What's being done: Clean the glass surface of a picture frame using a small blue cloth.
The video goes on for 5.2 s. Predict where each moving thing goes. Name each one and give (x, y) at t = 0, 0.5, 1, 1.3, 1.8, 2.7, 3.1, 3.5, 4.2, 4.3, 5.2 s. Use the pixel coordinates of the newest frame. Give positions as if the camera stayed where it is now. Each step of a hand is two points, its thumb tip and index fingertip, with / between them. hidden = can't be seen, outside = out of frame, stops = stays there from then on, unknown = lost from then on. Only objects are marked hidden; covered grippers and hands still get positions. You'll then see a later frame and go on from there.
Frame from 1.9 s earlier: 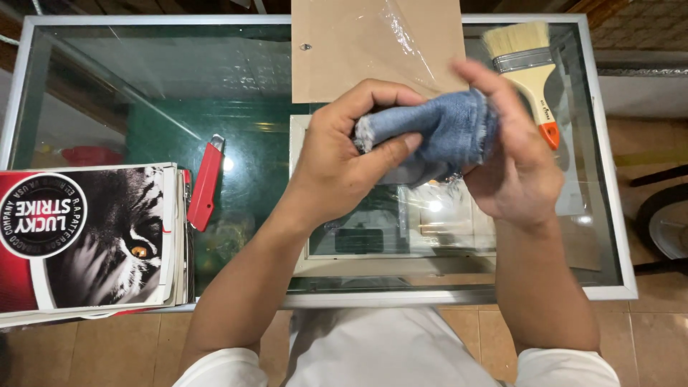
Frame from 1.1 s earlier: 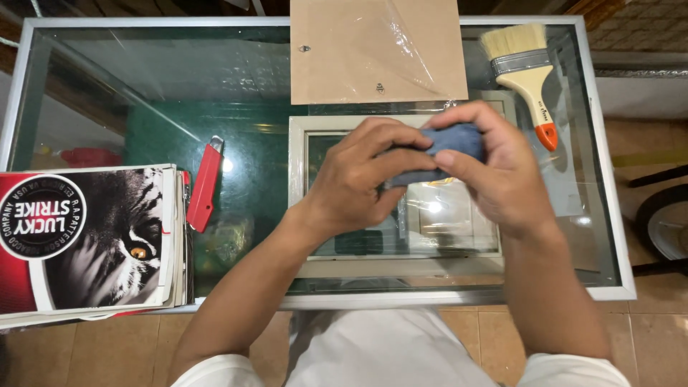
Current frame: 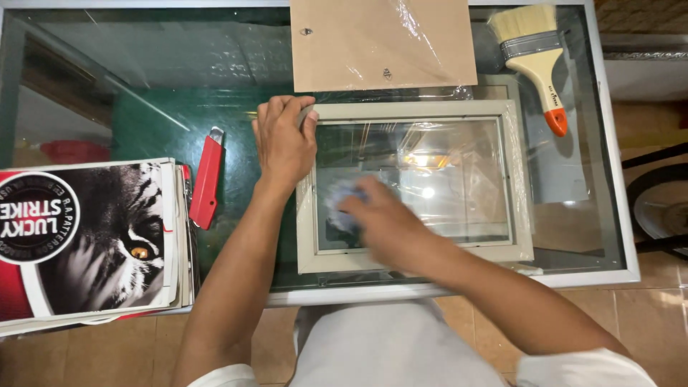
small blue denim cloth: (344, 205) (460, 167) (334, 170) (444, 143) (324, 148) (335, 173) (442, 137) (375, 151) (357, 167) (327, 179) (390, 191)
right hand: (368, 225)/(334, 207) (463, 185)/(456, 155) (341, 189)/(335, 159) (446, 158)/(444, 135) (331, 164)/(329, 141) (359, 180)/(340, 176) (446, 159)/(445, 135) (372, 169)/(377, 150) (366, 188)/(372, 168) (334, 200)/(334, 173) (389, 203)/(390, 182)

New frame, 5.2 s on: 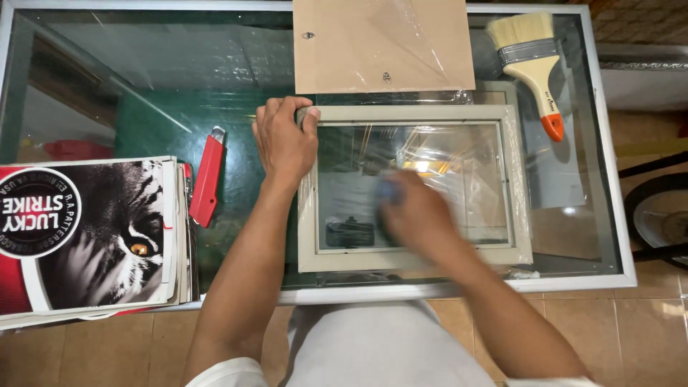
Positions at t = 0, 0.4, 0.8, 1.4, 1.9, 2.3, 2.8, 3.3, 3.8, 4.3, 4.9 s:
small blue denim cloth: (387, 191) (384, 200) (467, 223) (479, 169) (442, 132) (431, 224) (397, 226) (368, 148) (330, 125) (361, 221) (338, 199)
right hand: (386, 203)/(387, 183) (387, 212)/(392, 191) (469, 240)/(464, 212) (498, 193)/(475, 164) (459, 148)/(438, 128) (457, 241)/(421, 222) (429, 241)/(391, 233) (383, 159)/(370, 157) (353, 140)/(332, 123) (377, 241)/(354, 217) (341, 209)/(338, 191)

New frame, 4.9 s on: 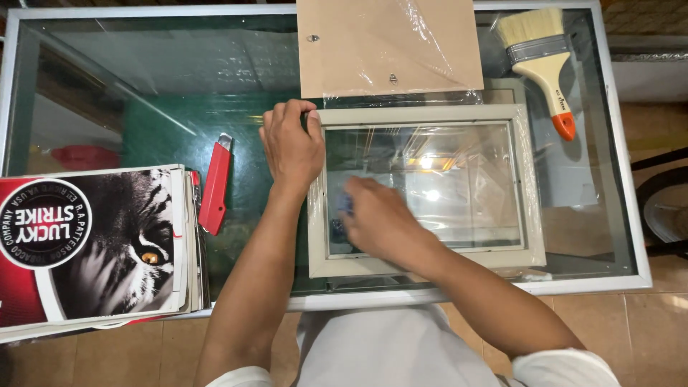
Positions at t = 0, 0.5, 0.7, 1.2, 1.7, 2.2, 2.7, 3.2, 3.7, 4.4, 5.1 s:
small blue denim cloth: (345, 205) (490, 171) (364, 171) (508, 161) (343, 137) (461, 131) (330, 129) (337, 168) (503, 146) (350, 156) (446, 166)
right hand: (348, 215)/(345, 196) (487, 182)/(496, 164) (370, 185)/(366, 167) (505, 163)/(519, 160) (346, 154)/(351, 135) (455, 142)/(466, 132) (331, 141)/(334, 128) (342, 181)/(344, 169) (502, 153)/(501, 139) (354, 175)/(356, 156) (444, 182)/(448, 161)

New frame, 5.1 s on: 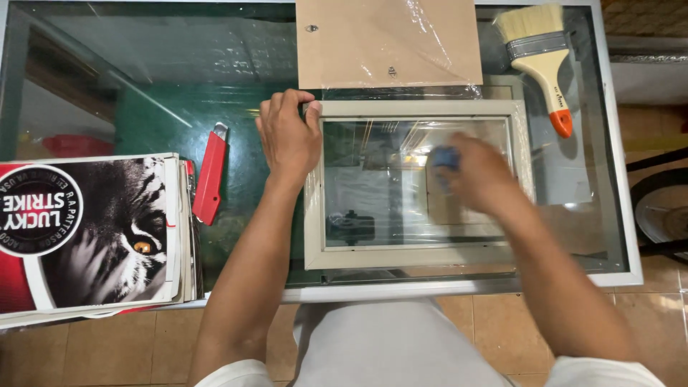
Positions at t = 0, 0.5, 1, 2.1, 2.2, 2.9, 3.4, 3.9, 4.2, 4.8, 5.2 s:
small blue denim cloth: (445, 161) (384, 173) (490, 185) (455, 204) (421, 205) (501, 216) (332, 164) (474, 132) (494, 151) (365, 210) (498, 197)
right hand: (443, 177)/(447, 156) (386, 190)/(386, 167) (487, 194)/(487, 178) (457, 218)/(450, 195) (422, 224)/(416, 197) (503, 227)/(500, 205) (341, 177)/(339, 160) (478, 142)/(474, 125) (501, 163)/(486, 138) (374, 225)/(364, 201) (489, 202)/(490, 188)

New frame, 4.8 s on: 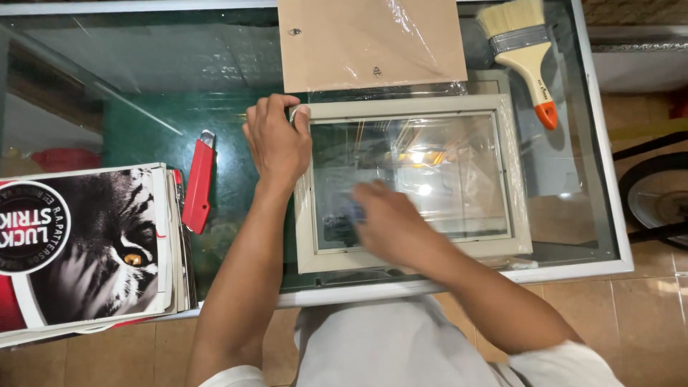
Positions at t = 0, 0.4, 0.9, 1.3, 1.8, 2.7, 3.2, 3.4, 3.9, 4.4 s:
small blue denim cloth: (356, 212) (487, 193) (328, 190) (478, 159) (372, 152) (427, 138) (313, 142) (382, 136) (431, 131) (481, 125)
right hand: (365, 227)/(355, 203) (478, 199)/(479, 185) (338, 207)/(327, 179) (473, 169)/(482, 151) (374, 168)/(374, 146) (429, 148)/(437, 123) (327, 159)/(327, 135) (385, 153)/(396, 113) (344, 164)/(342, 143) (479, 133)/(473, 121)

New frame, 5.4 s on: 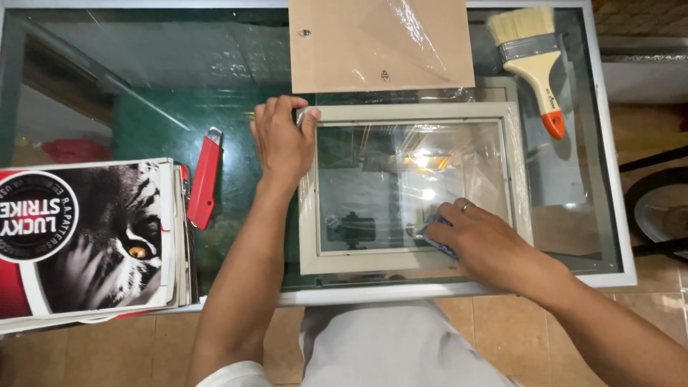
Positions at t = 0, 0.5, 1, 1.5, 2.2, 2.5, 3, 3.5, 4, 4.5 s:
small blue denim cloth: (437, 232) (412, 221) (358, 194) (340, 148) (361, 133) (492, 134) (368, 148) (351, 163) (489, 186) (374, 206)
right hand: (470, 246)/(429, 238) (445, 232)/(404, 219) (389, 199)/(353, 191) (364, 155)/(340, 152) (375, 150)/(369, 130) (499, 147)/(500, 131) (374, 165)/(373, 148) (355, 181)/(353, 161) (485, 196)/(490, 179) (376, 225)/(370, 196)

